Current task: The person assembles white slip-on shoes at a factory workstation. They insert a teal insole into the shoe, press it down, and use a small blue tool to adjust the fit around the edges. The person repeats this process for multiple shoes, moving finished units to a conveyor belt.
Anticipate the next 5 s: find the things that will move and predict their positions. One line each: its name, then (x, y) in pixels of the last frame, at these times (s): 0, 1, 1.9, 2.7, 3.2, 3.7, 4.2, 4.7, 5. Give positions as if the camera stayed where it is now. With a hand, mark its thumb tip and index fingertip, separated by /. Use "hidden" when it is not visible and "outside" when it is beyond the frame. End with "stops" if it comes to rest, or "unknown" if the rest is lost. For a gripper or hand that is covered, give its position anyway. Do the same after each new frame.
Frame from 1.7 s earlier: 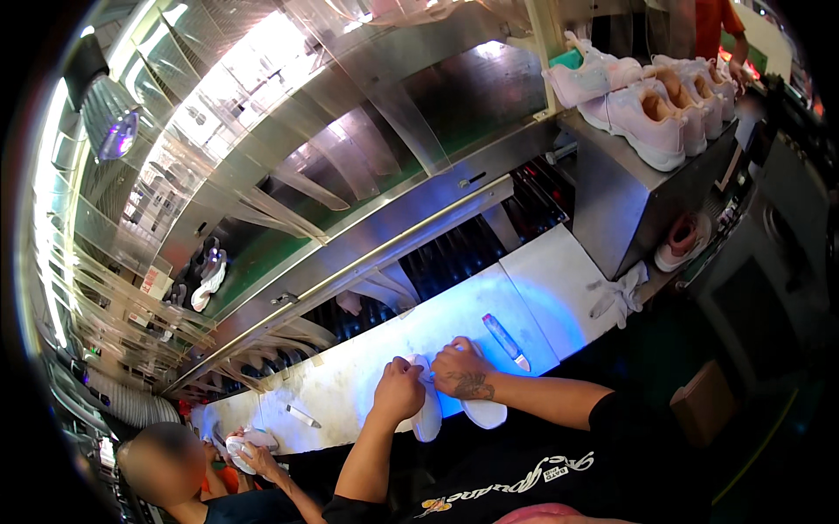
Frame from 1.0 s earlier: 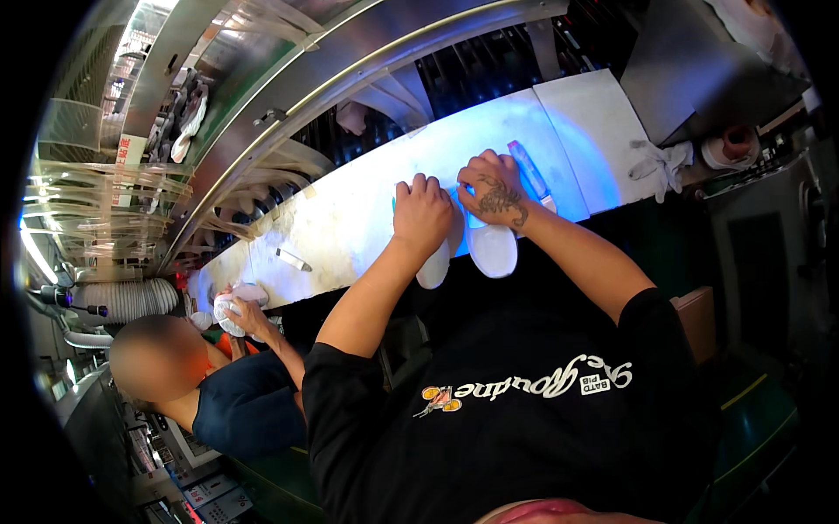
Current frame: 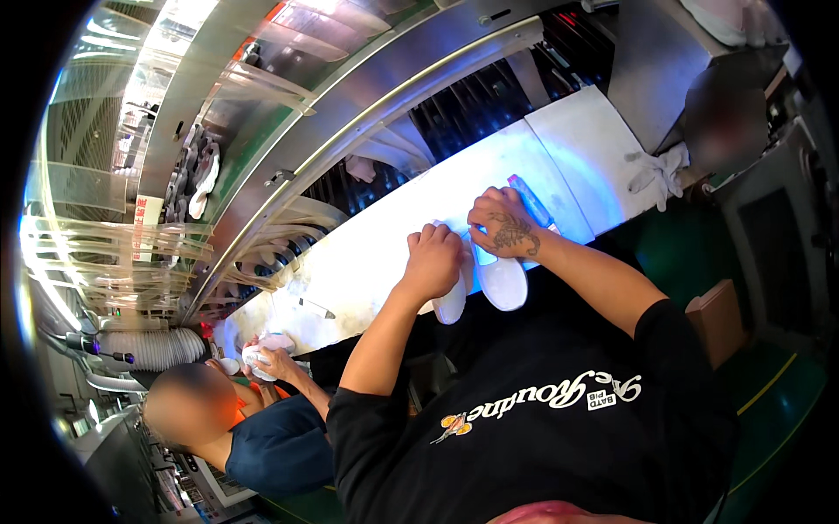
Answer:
left hand: (456, 248)/(453, 244) (488, 246)/(492, 237) (480, 237)/(483, 228) (479, 239)/(484, 232) (480, 239)/(486, 234) (484, 241)/(491, 236) (470, 245)/(473, 225) (476, 248)/(480, 242) (482, 249)/(487, 241)
right hand: (474, 229)/(476, 224) (509, 248)/(505, 241) (499, 243)/(502, 237) (500, 239)/(503, 234) (503, 241)/(505, 235) (505, 242)/(506, 237) (510, 248)/(506, 226) (509, 248)/(508, 243) (501, 249)/(504, 243)

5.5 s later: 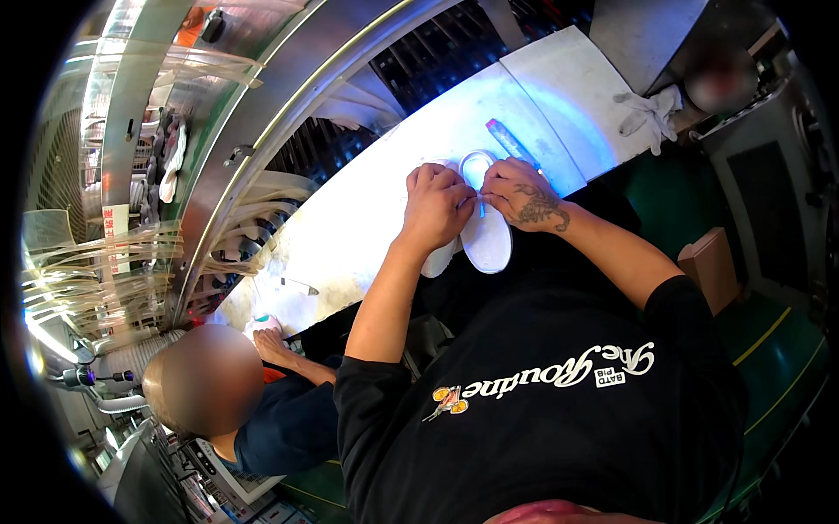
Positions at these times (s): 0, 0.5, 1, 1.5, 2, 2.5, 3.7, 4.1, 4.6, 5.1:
white shoe upper on teal last: (440, 255) (440, 255) (440, 255) (437, 214) (453, 239) (478, 266) (468, 251) (472, 241) (472, 234) (484, 226)
white shoe sole: (484, 215) (484, 215) (484, 215) (484, 210) (487, 285) (496, 312) (488, 288) (497, 273) (502, 265) (515, 251)
left hand: (469, 204)/(471, 195) (469, 205)/(475, 199) (470, 198)/(471, 195) (456, 259)/(431, 251) (472, 272)/(461, 240) (504, 307)/(487, 305) (504, 291)/(474, 283) (500, 277)/(466, 270) (507, 275)/(470, 267) (514, 260)/(480, 254)
right hand: (488, 199)/(488, 195) (489, 201)/(489, 196) (488, 195)/(489, 190) (507, 268)/(503, 249) (492, 279)/(488, 265) (514, 296)/(515, 283) (503, 278)/(481, 247) (501, 287)/(485, 244) (516, 267)/(499, 232) (516, 252)/(504, 218)

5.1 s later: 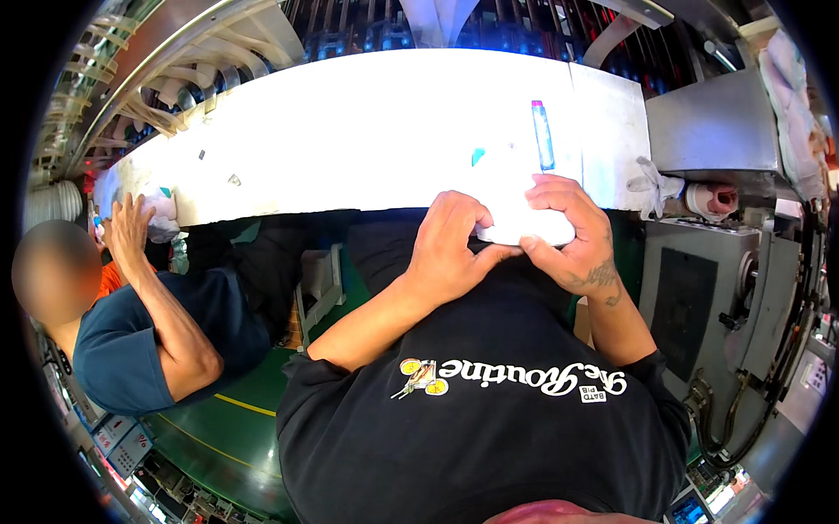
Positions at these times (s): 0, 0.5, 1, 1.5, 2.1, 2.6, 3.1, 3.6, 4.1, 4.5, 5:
white shoe upper on teal last: (509, 199) (513, 196) (541, 207) (544, 207) (479, 207) (471, 225) (458, 206) (440, 189) (427, 179) (410, 174) (397, 167)
white shoe sole: (524, 238) (532, 239) (549, 241) (552, 239) (477, 255) (458, 270) (441, 254) (431, 222) (428, 206) (412, 195) (403, 179)
left hand: (507, 244)/(484, 224) (496, 238)/(486, 221) (526, 239)/(541, 170) (526, 237)/(538, 169) (466, 248)/(473, 209) (475, 281)/(468, 241) (459, 260)/(442, 219) (448, 225)/(425, 188) (426, 217)/(405, 171) (420, 203)/(388, 160) (399, 168)/(364, 148)
right hand: (524, 239)/(535, 202) (526, 242)/(540, 211) (539, 252)/(570, 185) (557, 250)/(572, 183) (465, 271)/(486, 249) (475, 274)/(501, 239) (442, 258)/(457, 241) (434, 235)/(457, 197) (444, 215)/(454, 192) (426, 206)/(437, 183) (411, 192)/(434, 159)

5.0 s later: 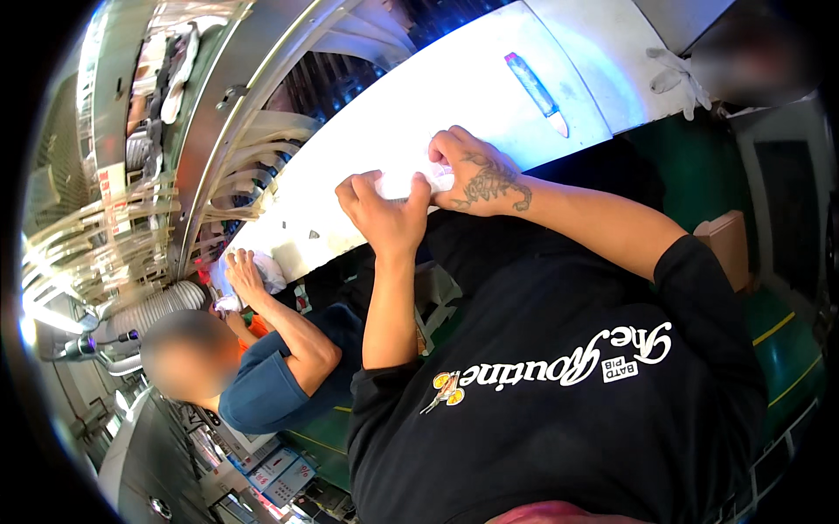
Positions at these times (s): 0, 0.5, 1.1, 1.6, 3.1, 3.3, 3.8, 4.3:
white shoe upper on teal last: (413, 178) (459, 163) (456, 152) (456, 166) (463, 188) (453, 185) (451, 196) (437, 142)
white shoe sole: (422, 186) (466, 189) (464, 185) (463, 193) (475, 212) (464, 208) (465, 218) (446, 166)
left hand: (416, 178)/(378, 177) (416, 149)/(428, 138) (465, 217)/(443, 174) (461, 225)/(443, 181) (465, 228)/(455, 193) (445, 223)/(435, 187) (449, 222)/(451, 198) (465, 200)/(430, 169)
right hand: (435, 193)/(441, 157) (444, 133)/(450, 132) (414, 108)/(433, 112) (410, 130)/(428, 128) (423, 155)/(432, 147) (415, 147)/(428, 140) (407, 164)/(421, 153) (412, 118)/(405, 73)

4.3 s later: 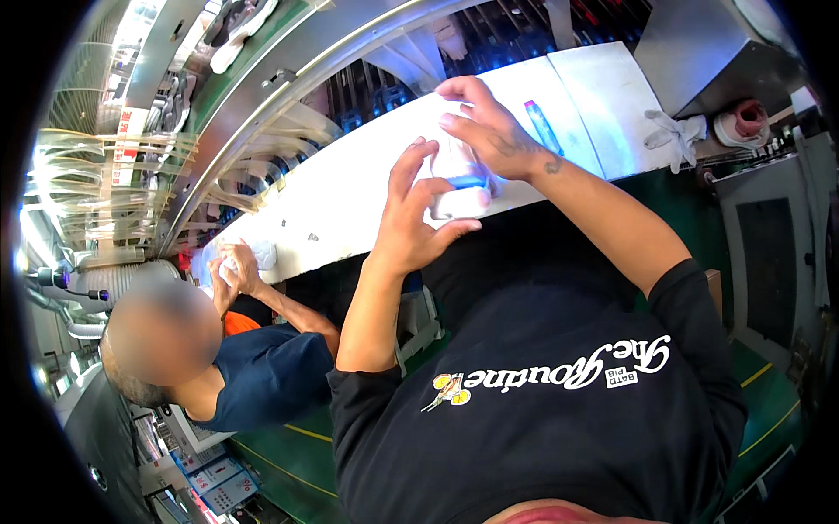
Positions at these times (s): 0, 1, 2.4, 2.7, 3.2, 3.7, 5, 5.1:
white shoe upper on teal last: (459, 164) (482, 225) (474, 207) (475, 207) (483, 219) (483, 212) (422, 232) (422, 231)
white shoe sole: (463, 186) (486, 244) (487, 240) (486, 242) (491, 252) (490, 245) (434, 265) (434, 263)
left hand: (473, 221)/(450, 185) (504, 262)/(467, 224) (497, 237)/(458, 168) (497, 239)/(464, 164) (496, 249)/(485, 185) (502, 240)/(487, 178) (447, 267)/(416, 222) (443, 267)/(411, 222)
right hand: (442, 139)/(441, 100) (490, 263)/(494, 215) (499, 223)/(478, 192) (500, 236)/(494, 215) (502, 256)/(479, 156) (492, 242)/(473, 150) (448, 261)/(445, 226) (448, 255)/(439, 216)

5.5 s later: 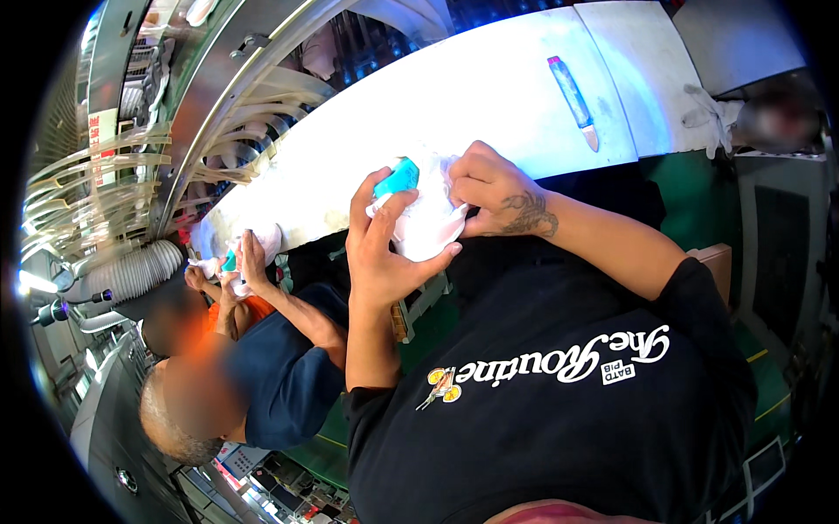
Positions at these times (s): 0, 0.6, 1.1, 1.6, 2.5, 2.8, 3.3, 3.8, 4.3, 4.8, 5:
white shoe upper on teal last: (425, 210) (421, 205) (421, 209) (416, 210) (410, 208) (408, 205) (417, 198) stops
white shoe sole: (440, 244) (440, 237) (439, 239) (432, 237) (425, 234) (422, 227) (428, 221) stops
left hand: (451, 245)/(414, 194) (444, 239)/(410, 186) (440, 241)/(400, 190) (433, 240)/(391, 183) (430, 241)/(388, 185) (428, 234)/(386, 179) (425, 232)/(385, 186) (431, 231)/(392, 184) (431, 230)/(399, 181) stops
right hand: (453, 223)/(459, 201) (455, 223)/(456, 197) (455, 218)/(457, 193) (447, 218)/(434, 185) (450, 216)/(444, 190) (444, 215)/(444, 198) (447, 220)/(435, 154) (444, 217)/(439, 154) (444, 209)/(440, 155) (441, 197)/(435, 153) (441, 201)/(434, 153)

